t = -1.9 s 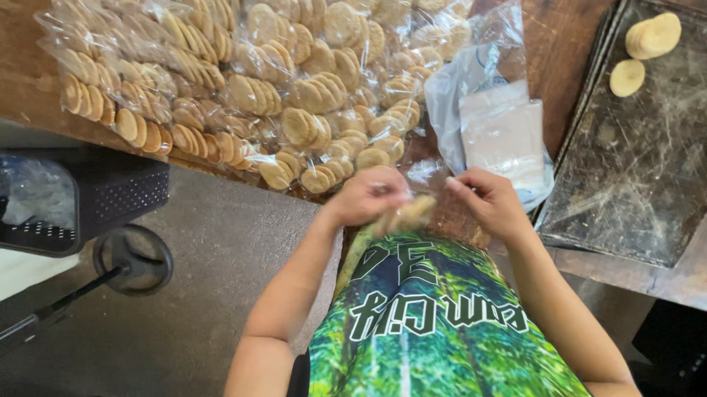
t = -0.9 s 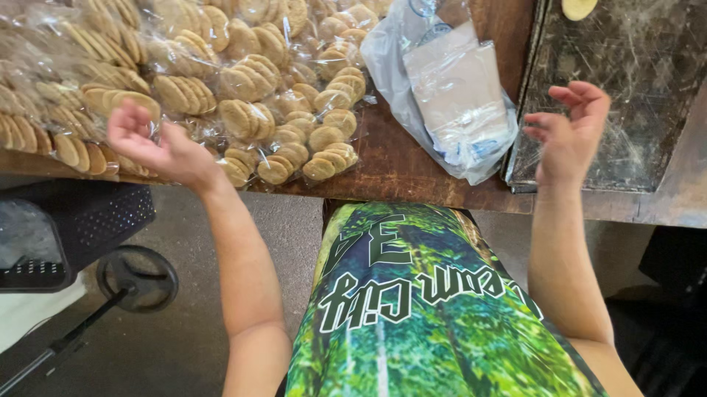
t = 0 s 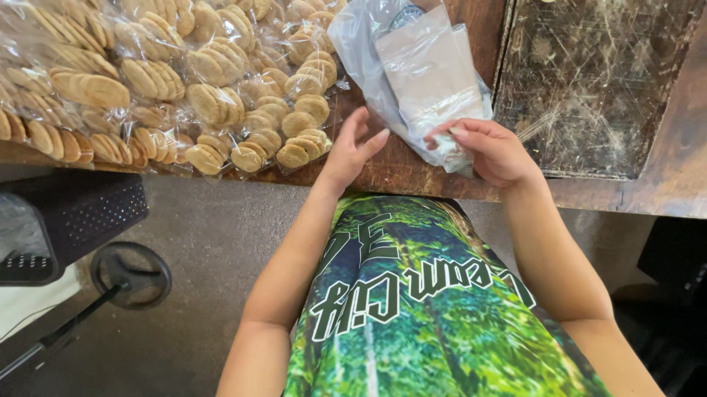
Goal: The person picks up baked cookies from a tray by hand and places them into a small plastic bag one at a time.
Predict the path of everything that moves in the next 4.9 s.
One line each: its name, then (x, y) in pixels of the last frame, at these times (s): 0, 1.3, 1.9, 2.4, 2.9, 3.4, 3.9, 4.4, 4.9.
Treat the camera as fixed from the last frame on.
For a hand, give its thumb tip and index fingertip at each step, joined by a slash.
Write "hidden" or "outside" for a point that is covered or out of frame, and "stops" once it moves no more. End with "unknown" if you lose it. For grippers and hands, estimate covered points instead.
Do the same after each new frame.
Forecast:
small clear plastic bag: (447, 141) (450, 124) (393, 67) (394, 75) (391, 98) (417, 133) (418, 134) (412, 143) (408, 152)
stack of round cookies: hidden hidden outside outside outside (438, 125) (422, 132) (412, 149) (405, 151)
left hand: (383, 133)/(363, 101) (448, 124)/(441, 122) (369, 100)/(373, 65) (374, 103)/(378, 68) (372, 119)/(379, 80) (404, 134)/(412, 86) (406, 148)/(413, 91) (410, 134)/(380, 78) (384, 161)/(391, 137)
right hand: (457, 132)/(438, 134) (437, 121)/(457, 113) outside outside outside (429, 135)/(451, 91) (427, 140)/(446, 98) (418, 146)/(425, 126) (438, 118)/(462, 127)

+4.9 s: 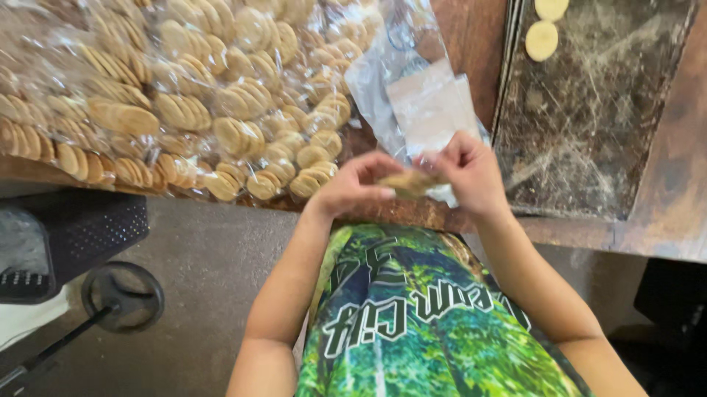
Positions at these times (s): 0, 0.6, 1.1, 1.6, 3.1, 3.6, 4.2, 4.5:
small clear plastic bag: (409, 182) outside outside hidden hidden hidden hidden hidden
stack of round cookies: (409, 182) outside outside hidden hidden hidden hidden hidden
small clear plastic bag: hidden hidden hidden (422, 127) (449, 194) (434, 182) (432, 123) (401, 95)
pair of round cookies: (545, 30) (545, 30) (545, 30) (545, 30) (545, 30) (545, 30) (545, 30) (540, 6)
left hand: (386, 189)/(393, 167) outside outside outside (403, 185)/(409, 181) (442, 180)/(433, 174) (421, 141)/(433, 107) (384, 125)/(391, 94)
right hand: (438, 152)/(460, 161) (438, 107)/(443, 95) (465, 92)/(466, 89) (437, 126)/(451, 114) (474, 190)/(477, 204) (442, 179)/(443, 171) (465, 130)/(472, 94) (530, 17)/(563, 9)

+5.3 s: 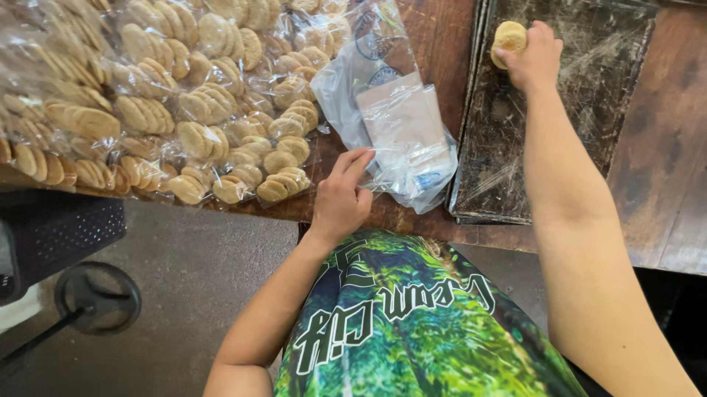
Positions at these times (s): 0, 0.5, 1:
small clear plastic bag: (378, 174) (350, 192) (355, 222)
pair of round cookies: (508, 43) (486, 83) (369, 191)
left hand: (360, 186)/(372, 151) (333, 210)/(336, 168) (354, 209)/(349, 169)
right hand: (500, 51)/(530, 29) (480, 88)/(498, 79) (363, 212)/(373, 198)

